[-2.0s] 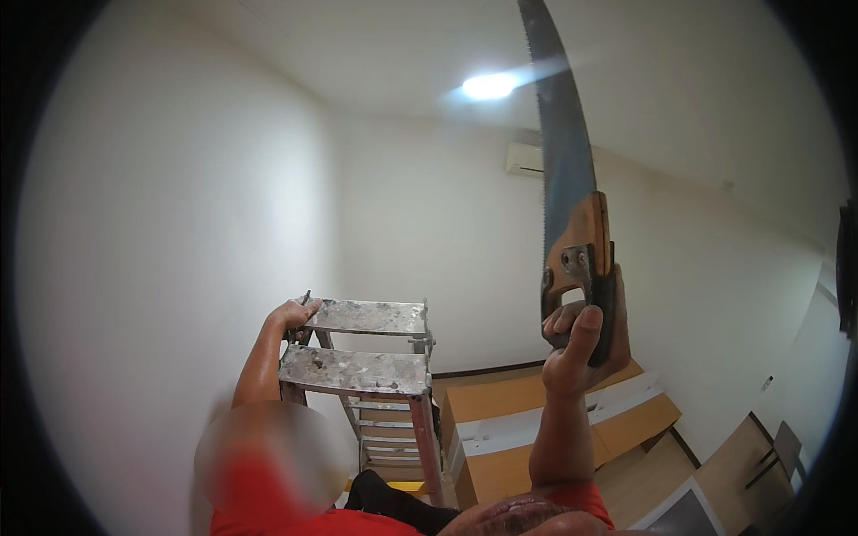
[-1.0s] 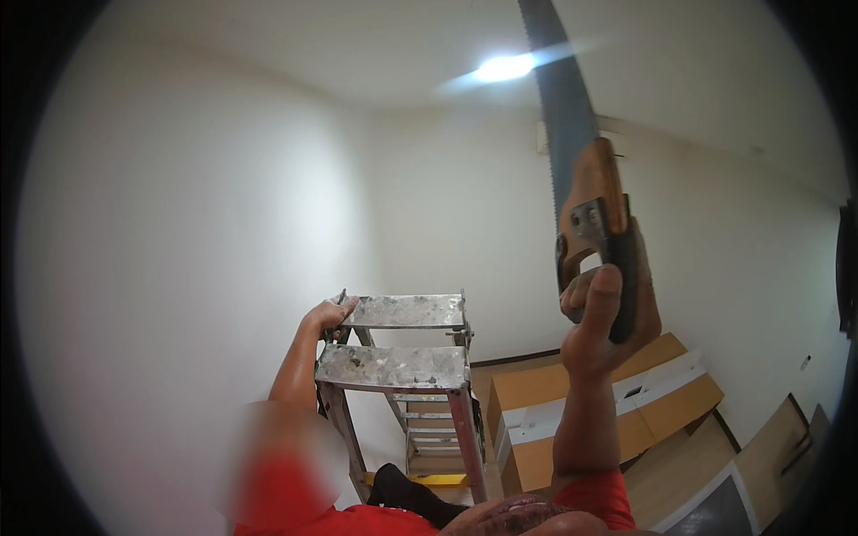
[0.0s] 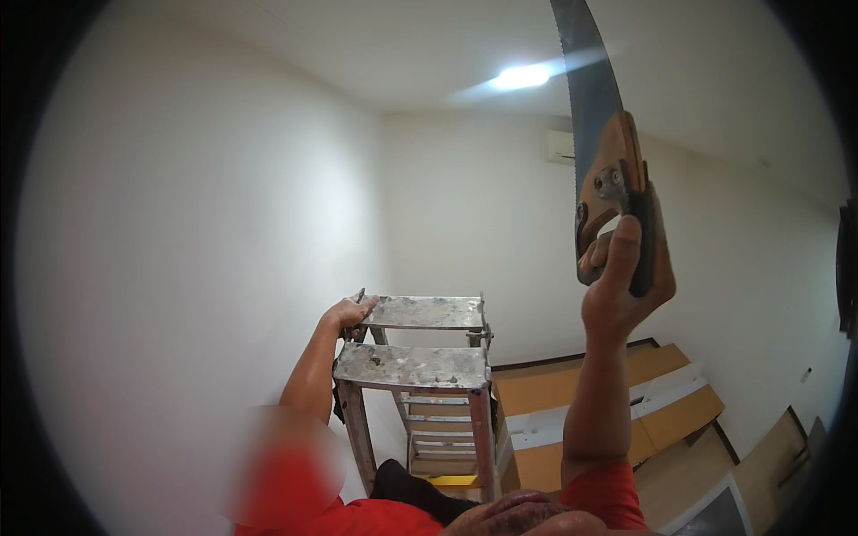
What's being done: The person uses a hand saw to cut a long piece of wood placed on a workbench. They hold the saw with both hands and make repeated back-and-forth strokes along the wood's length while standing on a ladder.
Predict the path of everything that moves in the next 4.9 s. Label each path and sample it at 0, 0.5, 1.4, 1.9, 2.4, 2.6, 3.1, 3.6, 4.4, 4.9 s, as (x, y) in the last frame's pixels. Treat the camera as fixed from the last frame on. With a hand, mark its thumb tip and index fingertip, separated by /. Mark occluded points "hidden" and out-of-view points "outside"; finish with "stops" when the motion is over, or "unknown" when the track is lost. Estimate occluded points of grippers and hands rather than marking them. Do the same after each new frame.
hand saw with wooden handle: (601, 123) (595, 167) (597, 152) (581, 148) (582, 130) (578, 153) (577, 159) (569, 152) (573, 154) (564, 169)
left hand: (377, 295)/(364, 317) (380, 295)/(364, 309) (375, 295)/(358, 297) (378, 295)/(360, 297) (375, 296)/(361, 305) (375, 296)/(360, 303) (374, 296)/(356, 293) stops
right hand: (628, 234)/(629, 202) (607, 271)/(617, 238) (605, 258)/(617, 226) (585, 252)/(602, 228) (585, 244)/(600, 214) (583, 251)/(593, 224) (583, 249)/(592, 226) (573, 245)/(588, 216) (577, 239)/(589, 211) (570, 249)/(580, 222)

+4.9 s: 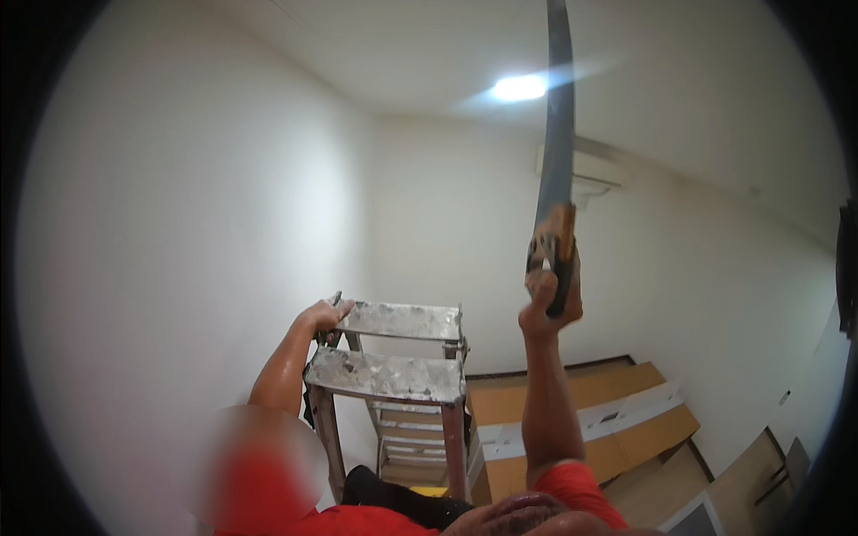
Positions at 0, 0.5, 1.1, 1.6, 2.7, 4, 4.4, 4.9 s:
hand saw with wooden handle: (556, 181) (570, 313) (536, 465) (506, 477) (552, 453) (584, 325) (605, 239) (646, 205)
left hand: (354, 299)/(334, 293) (350, 298)/(335, 298) (356, 302)/(336, 318) (370, 317)/(335, 288) (416, 143)/(385, 100) (619, 146)/(577, 96) (626, 86)/(575, 37) (622, 23)/outside
right hand: (557, 263)/(569, 237) (575, 429)/(593, 401) (547, 523)/(553, 510) outside/(518, 523) (545, 505)/(556, 496) (582, 435)/(605, 404) (598, 381)/(641, 342) (687, 376)/(706, 313)

